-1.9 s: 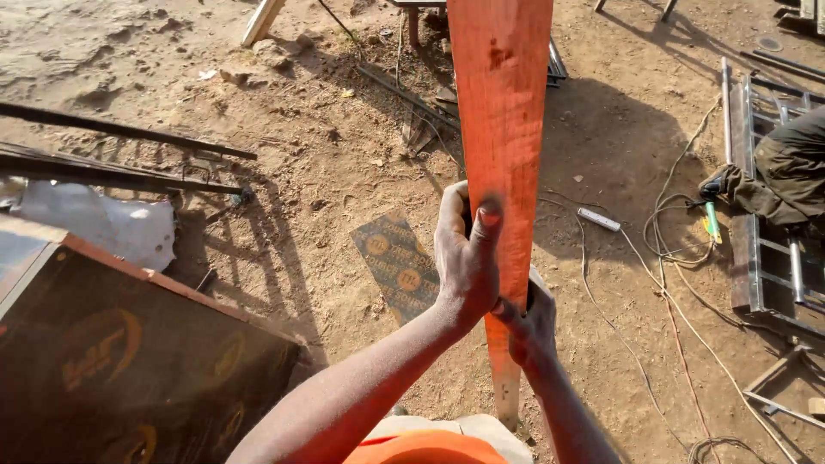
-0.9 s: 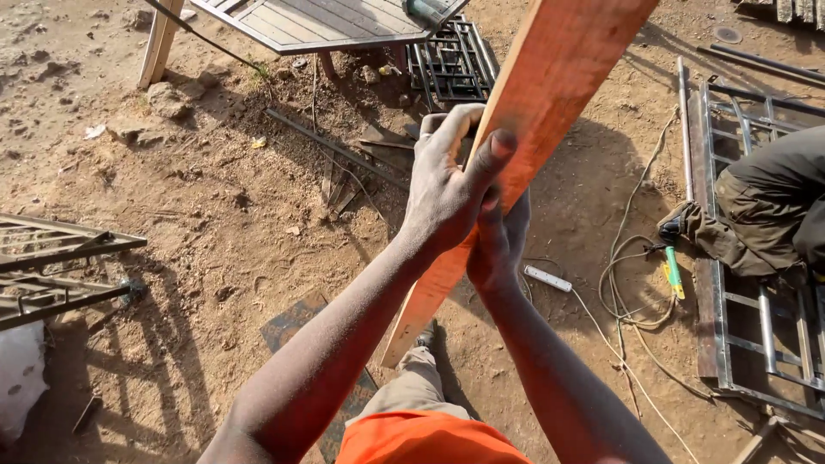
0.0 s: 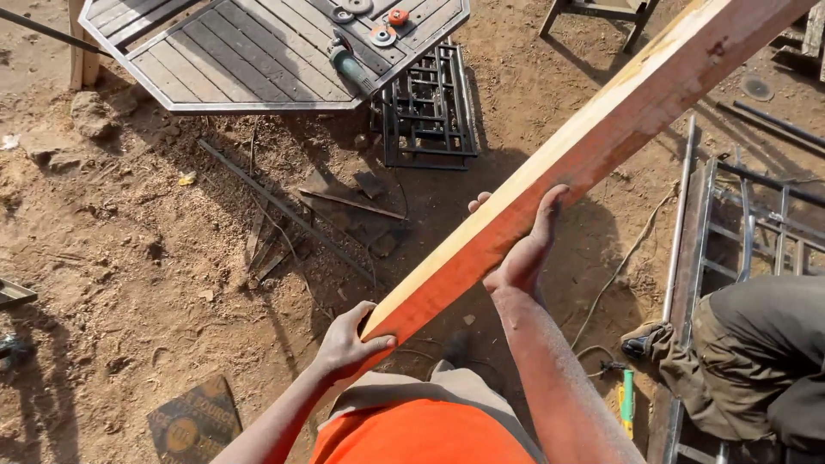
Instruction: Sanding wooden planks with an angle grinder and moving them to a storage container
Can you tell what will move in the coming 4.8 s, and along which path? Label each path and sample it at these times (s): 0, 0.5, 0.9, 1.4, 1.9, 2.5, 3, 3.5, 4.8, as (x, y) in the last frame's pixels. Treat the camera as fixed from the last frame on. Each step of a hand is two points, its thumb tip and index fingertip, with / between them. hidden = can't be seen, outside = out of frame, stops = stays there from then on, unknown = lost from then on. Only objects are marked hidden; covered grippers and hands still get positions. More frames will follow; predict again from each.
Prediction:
thick wooden plank with knots: (541, 187) (582, 76) outside outside outside outside outside outside outside
left hand: (396, 348)/(380, 317) (499, 193)/(471, 189) (546, 71)/(516, 82) outside/(551, 2) outside outside outside outside outside
right hand: (559, 193)/(516, 181) outside/(599, 12) outside outside outside outside outside outside outside

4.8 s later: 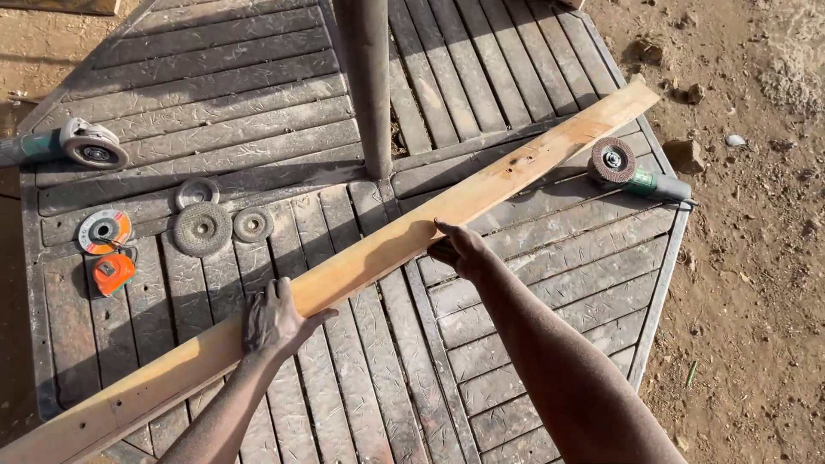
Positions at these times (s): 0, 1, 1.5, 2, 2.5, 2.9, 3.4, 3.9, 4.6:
thick wooden plank with knots: (380, 254) (367, 219) (368, 202) (365, 200) (365, 200) (365, 200) (365, 200) (365, 200) (332, 218)
green angle grinder with brown flap disc: (634, 177) (634, 177) (634, 177) (634, 177) (636, 170) (605, 300) (606, 302) hidden hidden
large gray mesh grinding disc: (202, 229) (202, 229) (202, 229) (202, 229) (202, 229) (202, 229) (202, 229) (201, 222) (205, 203)
small gray grinding disc: (253, 226) (253, 226) (253, 226) (253, 226) (253, 226) (253, 226) (253, 226) (253, 226) (239, 192)
left hand: (329, 311)/(287, 284) (332, 256)/(295, 222) (334, 243)/(298, 206) (400, 301)/(366, 263) (461, 368)/(402, 306) (459, 364)/(402, 309) (396, 306)/(374, 297) (258, 207)/(243, 225) (249, 200)/(224, 191)
right hand: (434, 218)/(440, 233) (442, 211)/(463, 185) (438, 196)/(463, 168) (580, 209)/(594, 198) (618, 208)/(630, 175) (596, 315)/(594, 284) (623, 315)/(612, 275) (379, 254)/(367, 220) (327, 244)/(305, 200)

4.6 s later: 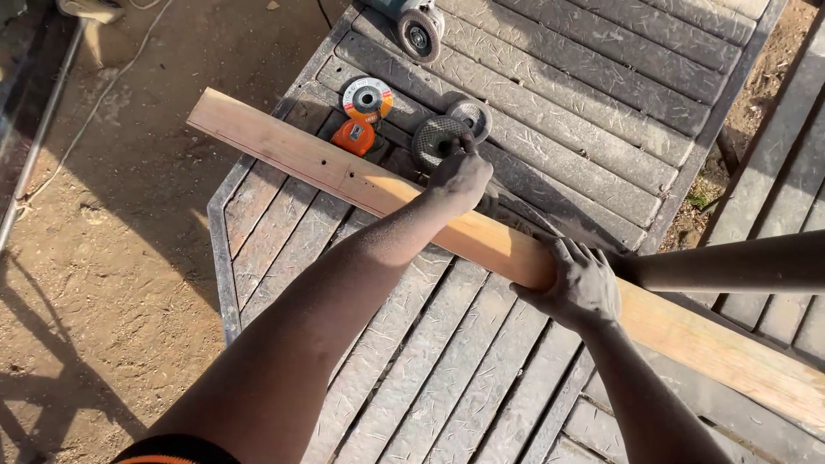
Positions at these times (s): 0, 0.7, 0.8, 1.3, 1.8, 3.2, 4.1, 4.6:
large gray mesh grinding disc: (441, 142) (486, 112) (498, 100) (500, 109) stops
small gray grinding disc: (491, 161) (497, 128) (508, 118) (528, 130) stops
worn dark gray disc: (469, 120) (494, 88) (502, 75) stops
orange tape measure: (353, 137) (353, 137) (353, 137) (421, 119) (486, 93) stops
orange and white labeled disc: (367, 99) (367, 99) (367, 99) (367, 99) (370, 93) (464, 83) stops
left hand: (477, 173)/(465, 147) (497, 135)/(468, 106) (490, 117)/(468, 89) (428, 136)/(409, 112) (404, 104)/(359, 75) (463, 182)/(449, 171) (463, 177)/(448, 163) (463, 179)/(448, 151)
right hand: (518, 295)/(541, 238) (516, 296)/(539, 243) (517, 295)/(540, 242) (519, 296)/(540, 245) (519, 296)/(541, 244) (516, 280)/(541, 223) (512, 271)/(546, 222) (516, 269)/(551, 225)

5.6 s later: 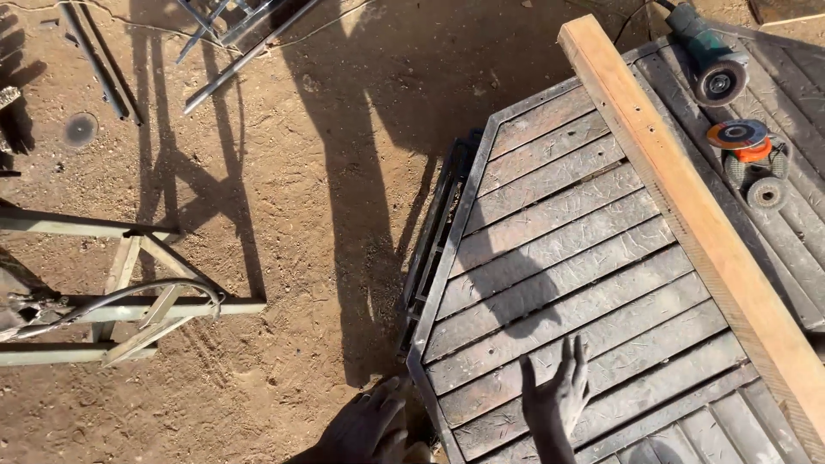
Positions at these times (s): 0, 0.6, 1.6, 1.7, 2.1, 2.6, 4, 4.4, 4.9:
left hand: (405, 433)/(411, 389) (290, 287)/(297, 275) outside outside outside outside outside outside outside
right hand: (527, 354)/(575, 337) (394, 246)/(413, 239) outside/(408, 3) outside outside outside outside outside outside

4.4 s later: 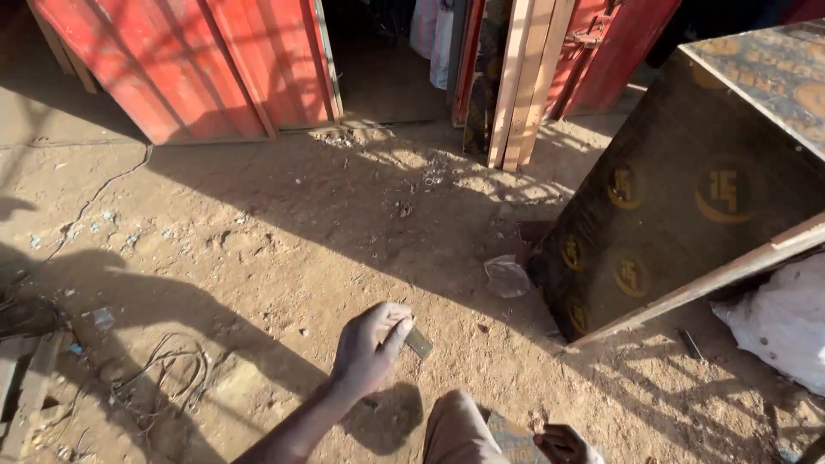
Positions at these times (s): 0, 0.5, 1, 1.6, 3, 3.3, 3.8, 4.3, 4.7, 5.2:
wooden plank with drilled holes: (511, 71) (511, 71) (511, 71) (511, 71) outside outside outside outside outside outside
wooden plank with drilled holes: (530, 75) (530, 75) (530, 75) (530, 75) outside outside outside outside stops
left hand: (410, 329)/(411, 323) (447, 206)/(447, 209) (444, 92)/(443, 97) outside (491, 0)/outside (472, 16)/(462, 9) outside outside outside outside
right hand: (538, 432)/(541, 431) (499, 215)/(504, 215) (476, 71)/(481, 86) outside outside outside outside outside outside outside/(499, 4)

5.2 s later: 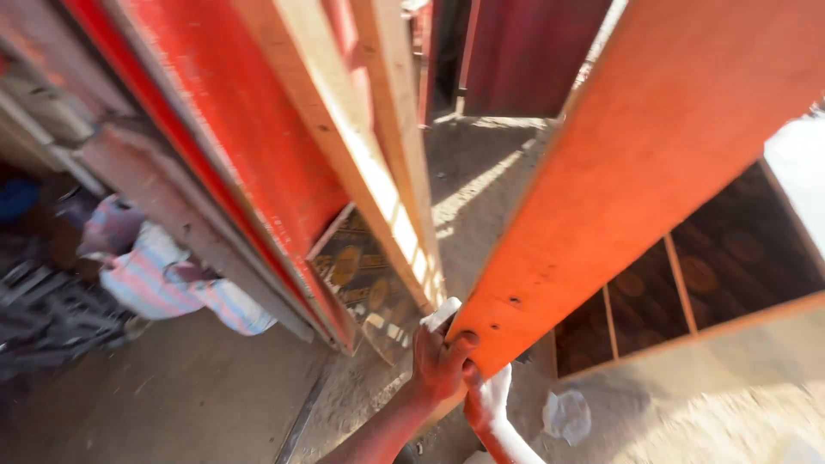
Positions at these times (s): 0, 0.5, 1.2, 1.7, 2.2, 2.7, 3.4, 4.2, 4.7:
wooden plank with drilled holes: (567, 245) outside outside outside hidden hidden hidden hidden hidden
left hand: (477, 334)/(455, 347) outside/(553, 397) outside outside outside outside outside unknown
right hand: (467, 363)/(464, 351) outside/(729, 457) outside outside unknown

